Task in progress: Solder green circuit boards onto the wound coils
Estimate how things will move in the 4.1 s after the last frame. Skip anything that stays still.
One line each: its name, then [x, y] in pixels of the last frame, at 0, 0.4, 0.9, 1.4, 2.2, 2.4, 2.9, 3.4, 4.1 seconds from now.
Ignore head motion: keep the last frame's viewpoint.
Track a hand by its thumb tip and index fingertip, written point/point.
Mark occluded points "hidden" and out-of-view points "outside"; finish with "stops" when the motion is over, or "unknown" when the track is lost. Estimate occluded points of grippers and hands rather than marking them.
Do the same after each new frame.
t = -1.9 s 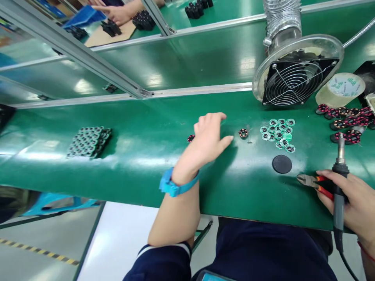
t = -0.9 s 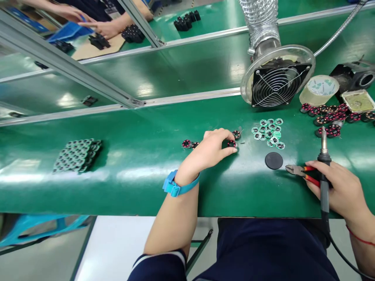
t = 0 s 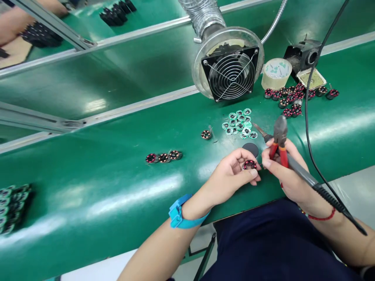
soldering iron: [288, 160] [300, 154] [295, 156] [291, 157] [292, 158] [291, 159] [293, 159] [296, 155] [295, 155]
red-handled cutting pliers: [280, 143] [291, 156] [279, 160] [275, 163] [277, 164] [276, 165] [279, 165] stops
wound coil: [250, 165] [247, 168] [244, 173] [242, 177] [235, 164] [235, 164] [234, 164] [218, 146] [209, 141]
wound coil: [175, 155] [175, 155] [175, 155] [175, 155] [175, 155] [175, 155] [175, 155] [175, 155] [181, 142]
left hand: [261, 173]/[256, 166] [255, 163]/[257, 169] [253, 162]/[259, 166] [251, 164]/[261, 177] [254, 167]/[256, 170] [254, 167]/[256, 170] [252, 165]/[255, 166] [221, 150]/[221, 142] [187, 146]/[185, 143]
right hand: [263, 160]/[268, 146] [282, 163]/[283, 148] [284, 167]/[278, 154] [282, 169]/[274, 156] [282, 171]/[275, 158] [282, 171]/[274, 158] [284, 168]/[278, 160] [285, 165]/[280, 156] [285, 166]/[279, 155]

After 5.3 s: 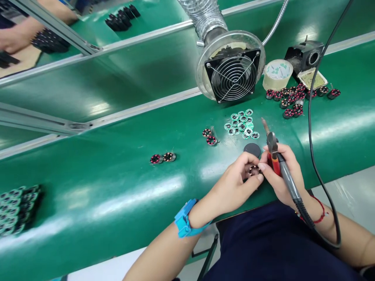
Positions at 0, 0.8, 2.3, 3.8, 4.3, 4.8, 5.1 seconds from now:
soldering iron: [282, 165] [284, 161] [295, 164] [298, 161] [294, 164] stops
red-handled cutting pliers: [274, 154] [274, 159] [280, 170] [283, 167] [278, 169] stops
wound coil: [254, 170] [258, 178] [242, 167] stops
left hand: [266, 176]/[261, 170] [269, 188]/[264, 162] [260, 168]/[260, 175] [258, 169]/[260, 175] [257, 166]/[257, 174] stops
right hand: [259, 167]/[264, 151] [266, 168]/[267, 156] [285, 175]/[279, 165] [287, 172]/[281, 160] [283, 174]/[277, 162] stops

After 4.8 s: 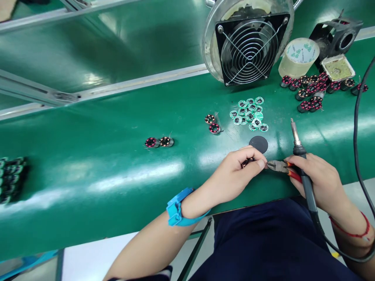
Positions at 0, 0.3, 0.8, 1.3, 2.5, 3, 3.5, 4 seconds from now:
soldering iron: [303, 165] [304, 164] [307, 158] [308, 157] [299, 168] [300, 168] [291, 162] [313, 159]
red-handled cutting pliers: [285, 167] [288, 166] [291, 162] [291, 162] [289, 148] [291, 149] [284, 158] [301, 158]
wound coil: [247, 162] [247, 162] [227, 140] [216, 131] stops
wound coil: [166, 142] [166, 142] [166, 142] [168, 143] [265, 160] [268, 166] [263, 168] [250, 163]
left hand: [264, 162]/[265, 172] [262, 162]/[266, 170] [226, 144]/[228, 137] [172, 147]/[161, 141] [262, 165]/[265, 158] [266, 170]/[265, 164] [270, 172]/[267, 165] [266, 163]/[265, 171]
right hand: [289, 173]/[286, 163] [291, 172]/[287, 162] [293, 167]/[290, 156] [293, 167]/[291, 156] [270, 167]/[282, 145] [272, 164]/[284, 145] [267, 167]/[274, 151] [289, 166]/[293, 150]

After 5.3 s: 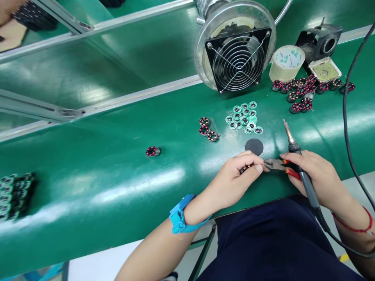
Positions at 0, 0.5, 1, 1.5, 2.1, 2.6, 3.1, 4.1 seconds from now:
wound coil: [245, 169] [245, 169] [242, 166] [242, 166] [242, 166] [239, 160] [229, 154] [212, 144]
left hand: [263, 166]/[267, 175] [264, 167]/[268, 177] [261, 163]/[263, 175] [262, 162]/[259, 176] [261, 164]/[259, 177] [242, 169]/[250, 153] [232, 144]/[235, 144] unknown

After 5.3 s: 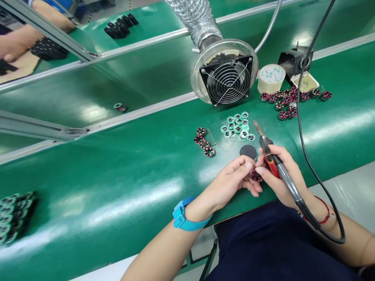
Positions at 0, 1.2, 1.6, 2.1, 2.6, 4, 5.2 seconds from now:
soldering iron: [276, 161] [301, 159] [296, 163] [294, 166] [293, 167] [290, 165] [294, 164]
red-handled cutting pliers: [269, 157] [290, 143] [281, 165] [277, 170] [277, 171] [276, 168] [280, 167]
wound coil: [255, 174] [242, 170] [242, 173] [240, 175] [240, 175] hidden [239, 171]
left hand: [257, 163]/[257, 170] [256, 171]/[258, 175] [259, 173]/[260, 181] [259, 174]/[264, 185] [259, 174]/[264, 186] [257, 172]/[266, 183] [256, 173]/[260, 180]
right hand: [257, 169]/[259, 152] [276, 160]/[278, 146] [284, 172]/[277, 160] [285, 176]/[276, 166] [285, 177]/[275, 167] [282, 172]/[274, 164] [286, 171]/[278, 162]

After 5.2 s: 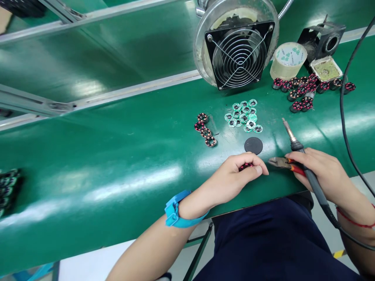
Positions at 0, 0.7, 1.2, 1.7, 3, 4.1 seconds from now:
soldering iron: [304, 162] [274, 155] [272, 139] [279, 136] [273, 136] [269, 138]
red-handled cutting pliers: [287, 164] [303, 139] stops
wound coil: [246, 166] [249, 158] [256, 143] [254, 144] [248, 146] hidden
round green circuit board: [231, 123] [231, 123] [231, 123] [229, 119] [256, 146] [252, 143]
left hand: [263, 169]/[267, 177] [261, 157]/[253, 152] [223, 134]/[224, 127] [231, 123]/[230, 119] [249, 151]/[253, 143] [247, 145]/[251, 146]
right hand: [293, 169]/[286, 158] [254, 171]/[255, 157] [259, 149]/[255, 139] [265, 146]/[260, 131] [258, 152]/[257, 130] [255, 149]/[250, 133]

